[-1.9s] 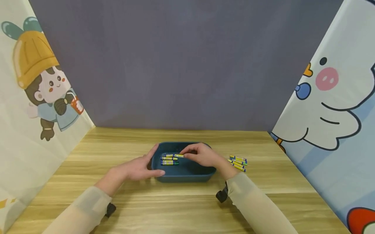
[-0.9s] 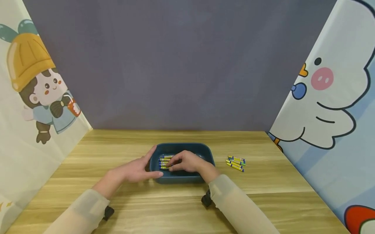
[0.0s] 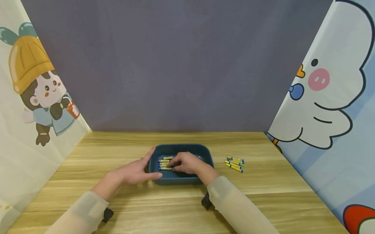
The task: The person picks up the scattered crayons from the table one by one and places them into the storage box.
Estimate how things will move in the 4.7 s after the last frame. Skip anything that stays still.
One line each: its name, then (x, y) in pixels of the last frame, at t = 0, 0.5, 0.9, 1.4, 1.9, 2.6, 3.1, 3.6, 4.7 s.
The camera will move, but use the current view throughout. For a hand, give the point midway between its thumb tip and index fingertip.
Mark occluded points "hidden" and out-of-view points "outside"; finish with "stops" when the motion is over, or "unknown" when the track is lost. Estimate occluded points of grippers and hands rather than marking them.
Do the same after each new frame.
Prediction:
yellow crayon: (234, 168) (234, 168) (234, 168) (234, 168) (234, 169) (232, 167) (207, 158) (179, 160) (166, 171)
right hand: (170, 170) (173, 160) (203, 150) (235, 168) (240, 172) (238, 169) (215, 160) (184, 161) (170, 172)

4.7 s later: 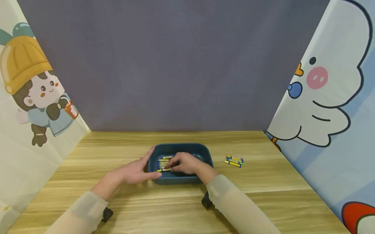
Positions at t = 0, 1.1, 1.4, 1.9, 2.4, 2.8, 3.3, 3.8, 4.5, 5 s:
yellow crayon: (233, 164) (233, 164) (232, 164) (232, 164) (232, 166) (231, 166) (212, 153) (182, 156) (168, 172) (169, 172)
right hand: (169, 171) (180, 156) (211, 155) (237, 167) (237, 169) (235, 168) (218, 155) (186, 157) (169, 173) (170, 174)

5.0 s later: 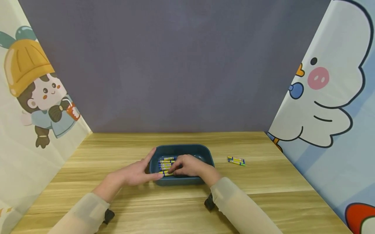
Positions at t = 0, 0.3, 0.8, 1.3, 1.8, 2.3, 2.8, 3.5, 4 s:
yellow-wrapped green crayon: (237, 162) (237, 162) (237, 162) (237, 162) (236, 163) (235, 166) (230, 159) (192, 151) (184, 158)
right hand: (171, 175) (171, 173) (195, 154) (237, 162) (240, 166) (239, 169) (234, 161) (195, 152) (185, 159)

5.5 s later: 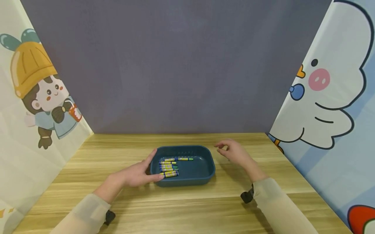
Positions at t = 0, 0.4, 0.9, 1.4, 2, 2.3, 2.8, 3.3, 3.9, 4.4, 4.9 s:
yellow-wrapped teal crayon: (237, 162) (237, 162) (237, 162) (237, 166) (218, 152) (202, 150) (187, 159) stops
right hand: (218, 150) (242, 164) (244, 165) (243, 169) (226, 154) (208, 152) (190, 158) (190, 163) (190, 162) (191, 154) (226, 152)

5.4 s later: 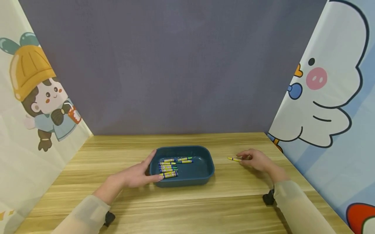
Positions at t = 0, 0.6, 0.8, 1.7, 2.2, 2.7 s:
yellow crayon: (236, 159) (234, 158) (232, 155) (192, 154) (186, 161) (186, 164)
right hand: (240, 160) (239, 160) (236, 156) (197, 155) (190, 161) (190, 165)

